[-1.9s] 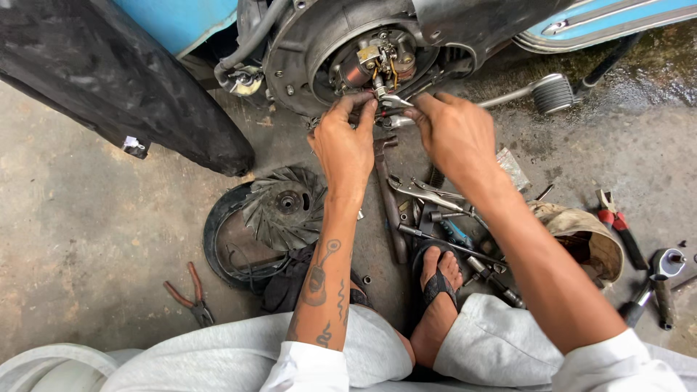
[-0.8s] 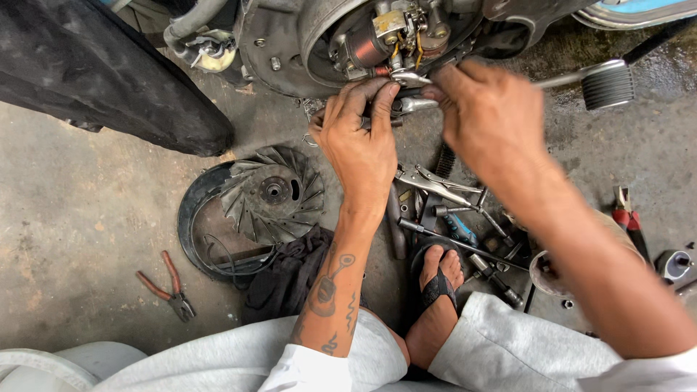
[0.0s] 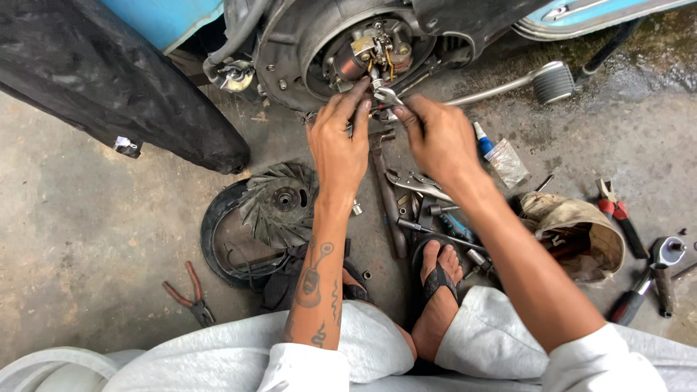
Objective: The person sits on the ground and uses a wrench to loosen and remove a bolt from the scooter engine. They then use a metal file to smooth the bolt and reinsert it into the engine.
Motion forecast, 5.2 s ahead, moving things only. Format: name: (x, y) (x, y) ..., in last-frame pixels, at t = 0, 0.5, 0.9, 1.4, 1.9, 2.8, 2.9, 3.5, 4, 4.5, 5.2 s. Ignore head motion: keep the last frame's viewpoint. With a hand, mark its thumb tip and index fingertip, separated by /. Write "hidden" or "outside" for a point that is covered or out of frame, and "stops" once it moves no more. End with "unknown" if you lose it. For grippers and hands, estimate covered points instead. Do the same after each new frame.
silver open-end wrench: (392, 100) (389, 89) (377, 95) (395, 91) (399, 85) (387, 86) (387, 86) (387, 106) (391, 87) (383, 95) (392, 88)
left hand: (365, 103)/(368, 82) (363, 95)/(362, 78) (354, 105)/(364, 75) (362, 105)/(364, 77) (352, 84)/(367, 73) (367, 89)/(367, 72) (367, 89)/(367, 72) (357, 102)/(376, 70) (362, 88)/(367, 72) (360, 96)/(374, 70) (371, 91)/(368, 70)
right hand: (396, 113)/(404, 119) (396, 91)/(411, 96) (375, 108)/(364, 125) (404, 99)/(421, 100) (409, 95)/(412, 108) (398, 91)/(416, 81) (414, 84)/(413, 84) (386, 117)/(370, 133) (411, 92)/(421, 80) (381, 108)/(373, 123) (399, 94)/(420, 89)

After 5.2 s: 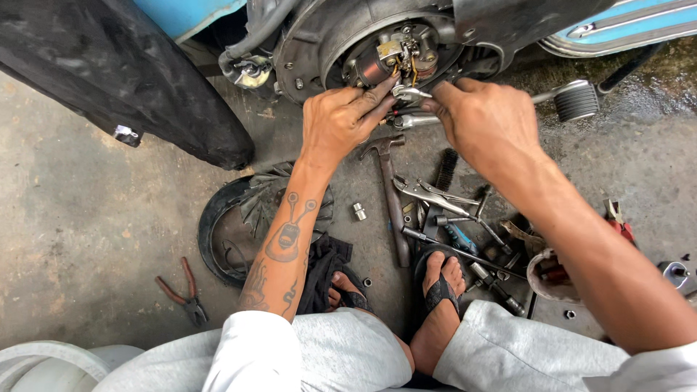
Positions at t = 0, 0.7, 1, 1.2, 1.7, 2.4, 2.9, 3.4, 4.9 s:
silver open-end wrench: (414, 95) (403, 94) (416, 118) (419, 97) (405, 92) (418, 107) (401, 90) (401, 98) (400, 91)
left hand: (391, 96)/(392, 75) (378, 102)/(399, 72) (391, 103)/(398, 84) (394, 98)/(390, 77) (393, 94)/(393, 73) (385, 100)/(395, 87) (383, 95)/(387, 78) (385, 106)/(396, 73) (371, 105)/(397, 76)
right hand: (422, 102)/(443, 99) (398, 111)/(390, 132) (416, 129)/(421, 146) (428, 104)/(443, 108) (408, 107)/(408, 124) (421, 115)/(435, 125) (422, 98)/(434, 94) (398, 108)/(383, 123) (396, 108)/(377, 126)

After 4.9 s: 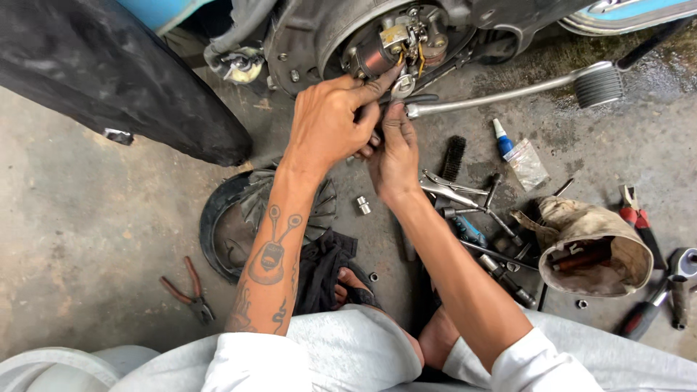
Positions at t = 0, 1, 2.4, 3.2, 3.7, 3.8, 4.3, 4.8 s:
silver open-end wrench: (402, 90) (396, 81) (402, 234) (389, 273) stops
left hand: (369, 101)/(398, 69) (362, 120)/(382, 88) (399, 108)/(392, 109) (372, 111)/(392, 74) (379, 123)/(406, 69) (379, 128)/(403, 69) (377, 127)/(398, 78) (372, 120)/(391, 76)
right hand: (397, 105)/(377, 124) (399, 77)/(380, 103) (398, 241)/(401, 239) (395, 92)/(412, 80) (399, 84)/(402, 103) (402, 79)/(409, 99) (402, 71)/(388, 94) (403, 74)/(392, 97)

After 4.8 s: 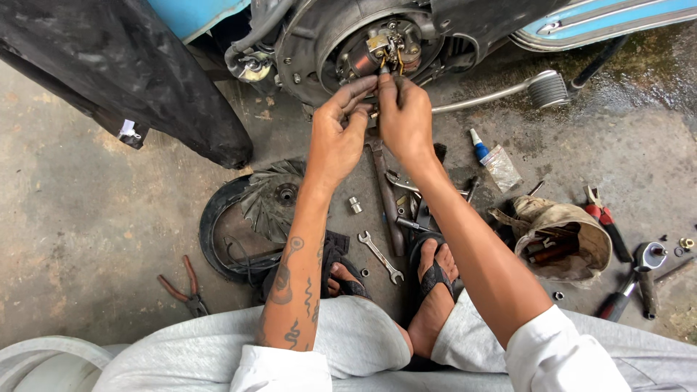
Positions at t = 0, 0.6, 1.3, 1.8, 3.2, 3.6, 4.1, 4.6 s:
left hand: (364, 110)/(378, 74) (363, 117)/(373, 90) (367, 109)/(377, 97) (364, 107)/(377, 100) (356, 110)/(372, 99) (355, 117)/(371, 107) (352, 116)/(366, 109) (347, 117)/(363, 110)
right hand: (388, 75)/(380, 96) (382, 85)/(399, 92) (391, 84)/(396, 98) (399, 73)/(391, 98) (382, 80)/(386, 97) (384, 74)/(376, 94) stops

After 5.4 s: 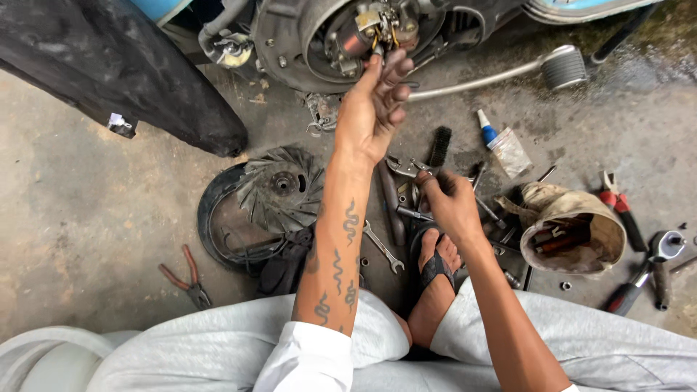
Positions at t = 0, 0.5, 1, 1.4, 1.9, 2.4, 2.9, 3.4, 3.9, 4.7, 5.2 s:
dark flat wire brush: (439, 149) (439, 149) (439, 149) (436, 143) (445, 150) (380, 184) (425, 72) (421, 93) (375, 122) (389, 112) (391, 124)
silver locking pliers: (405, 169) (405, 169) (405, 169) (405, 169) (419, 185) (394, 195) (400, 188) stops
small metal nut: (378, 52) (380, 52) (387, 222) (377, 209) (393, 202) (352, 197) (338, 186) (340, 172) (338, 115) (353, 98) (347, 102)
left hand: (378, 62)/(401, 54) (376, 58)/(394, 69) (387, 215)/(388, 218) (369, 207)/(382, 209) (379, 204)/(393, 203) (365, 180)/(372, 187) (336, 174)/(357, 164) (336, 175)/(346, 153) (331, 126)/(345, 105) (354, 102)/(363, 71) (347, 106)/(352, 73)
right hand: (422, 174)/(425, 198) (436, 187)/(436, 207) (389, 236)/(391, 225) (425, 154)/(444, 163) (429, 162)/(444, 154) (397, 208)/(390, 181) (453, 93)/(443, 53) (430, 131)/(428, 103) (389, 153)/(385, 127) (404, 154)/(405, 121) (406, 165)/(414, 132)

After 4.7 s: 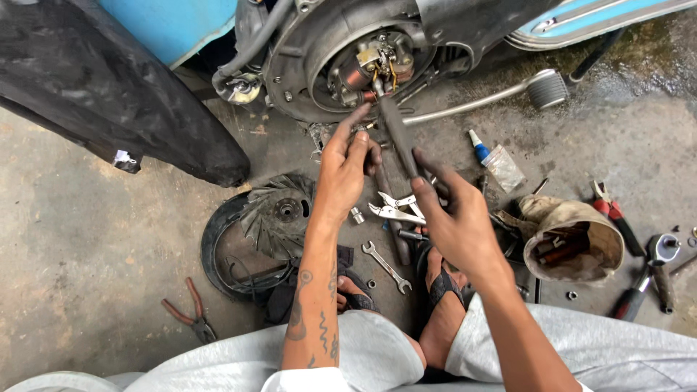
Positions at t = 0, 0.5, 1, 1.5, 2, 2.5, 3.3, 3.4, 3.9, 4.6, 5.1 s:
dark flat wire brush: (402, 144) (402, 154) (420, 115) (414, 138) (441, 186) (450, 190) (452, 171) (452, 171) (452, 171) (418, 222) (416, 216)
small metal nut: (363, 131) (356, 134) (369, 133) (356, 149) (375, 175) (367, 188) (413, 204) (411, 204) (395, 192) (389, 207) (391, 211)
Y-shaped socket wrench: (480, 214) (480, 214) (480, 214) (480, 214) (480, 214) (467, 178) (455, 144) (457, 143) (486, 210) stops
left hand: (363, 134)/(370, 106) (356, 138)/(360, 108) (368, 136)/(363, 108) (350, 156)/(363, 144) (373, 179)/(372, 168) (373, 187)/(372, 186) (416, 205)/(416, 199) (416, 207)/(417, 202) (397, 194)/(400, 190) (391, 214)/(388, 202) (393, 214)/(395, 209)
right hand: (417, 181)/(415, 150) (417, 191)/(422, 159) (453, 139)/(444, 101) (429, 153)/(435, 178) (451, 199)/(444, 227) (461, 196)/(455, 216) (451, 149)/(460, 137) (453, 147)/(459, 142) (415, 191)/(419, 174) (429, 238)/(425, 250) (426, 231)/(421, 252)

